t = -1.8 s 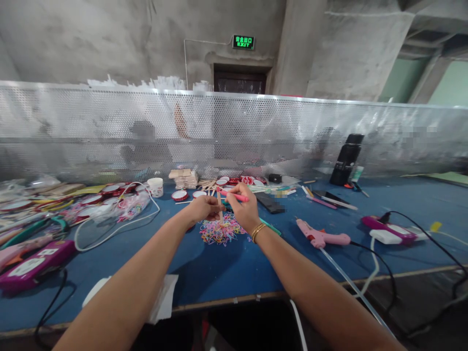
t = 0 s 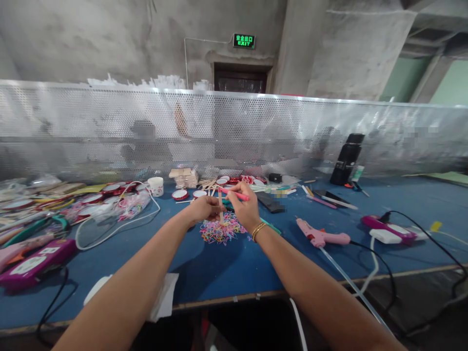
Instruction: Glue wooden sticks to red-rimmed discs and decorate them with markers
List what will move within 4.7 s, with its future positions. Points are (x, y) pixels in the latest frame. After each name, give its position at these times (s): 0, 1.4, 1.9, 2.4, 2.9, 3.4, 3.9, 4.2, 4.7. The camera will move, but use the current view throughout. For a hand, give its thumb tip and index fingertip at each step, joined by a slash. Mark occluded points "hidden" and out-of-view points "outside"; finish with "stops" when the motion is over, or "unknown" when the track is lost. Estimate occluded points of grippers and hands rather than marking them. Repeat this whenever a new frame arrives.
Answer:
right hand: (231, 192)/(231, 194) (232, 192)/(232, 194) (233, 188)/(233, 190) (232, 189)/(225, 186) (230, 192)/(228, 194) (230, 193)/(231, 195) (226, 195)/(227, 200) stops

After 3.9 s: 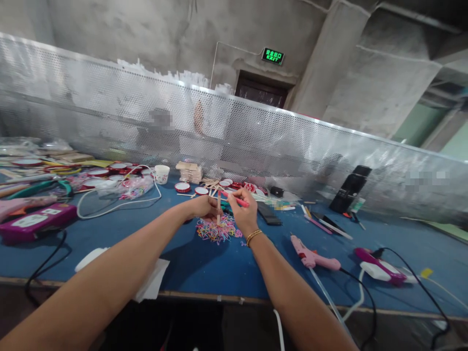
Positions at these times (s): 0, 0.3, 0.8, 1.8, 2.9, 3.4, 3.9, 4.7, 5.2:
pink marker: (237, 200) (237, 201) (238, 200) (239, 199) (251, 188) (244, 202) (262, 211) (264, 225) (264, 225)
right hand: (231, 195)/(231, 200) (233, 195)/(234, 200) (233, 194)/(234, 200) (233, 194)/(234, 199) (248, 190)/(242, 186) (243, 207)/(244, 208) (260, 214)/(265, 213) (264, 228)/(265, 222) (261, 215)/(258, 215)

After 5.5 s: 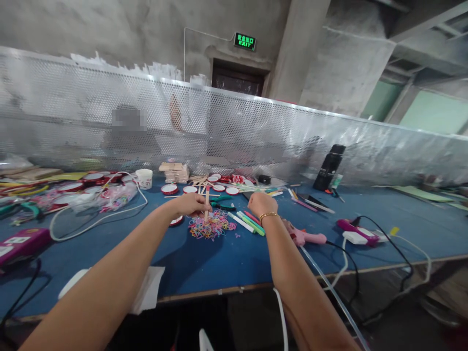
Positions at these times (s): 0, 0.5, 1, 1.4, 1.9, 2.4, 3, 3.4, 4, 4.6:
teal marker: (252, 222) (252, 222) (252, 222) (252, 222) (252, 222) (252, 222) (252, 222) (246, 213) (222, 178) (217, 201)
right hand: (253, 204)/(251, 203) (229, 207)/(230, 202) unknown

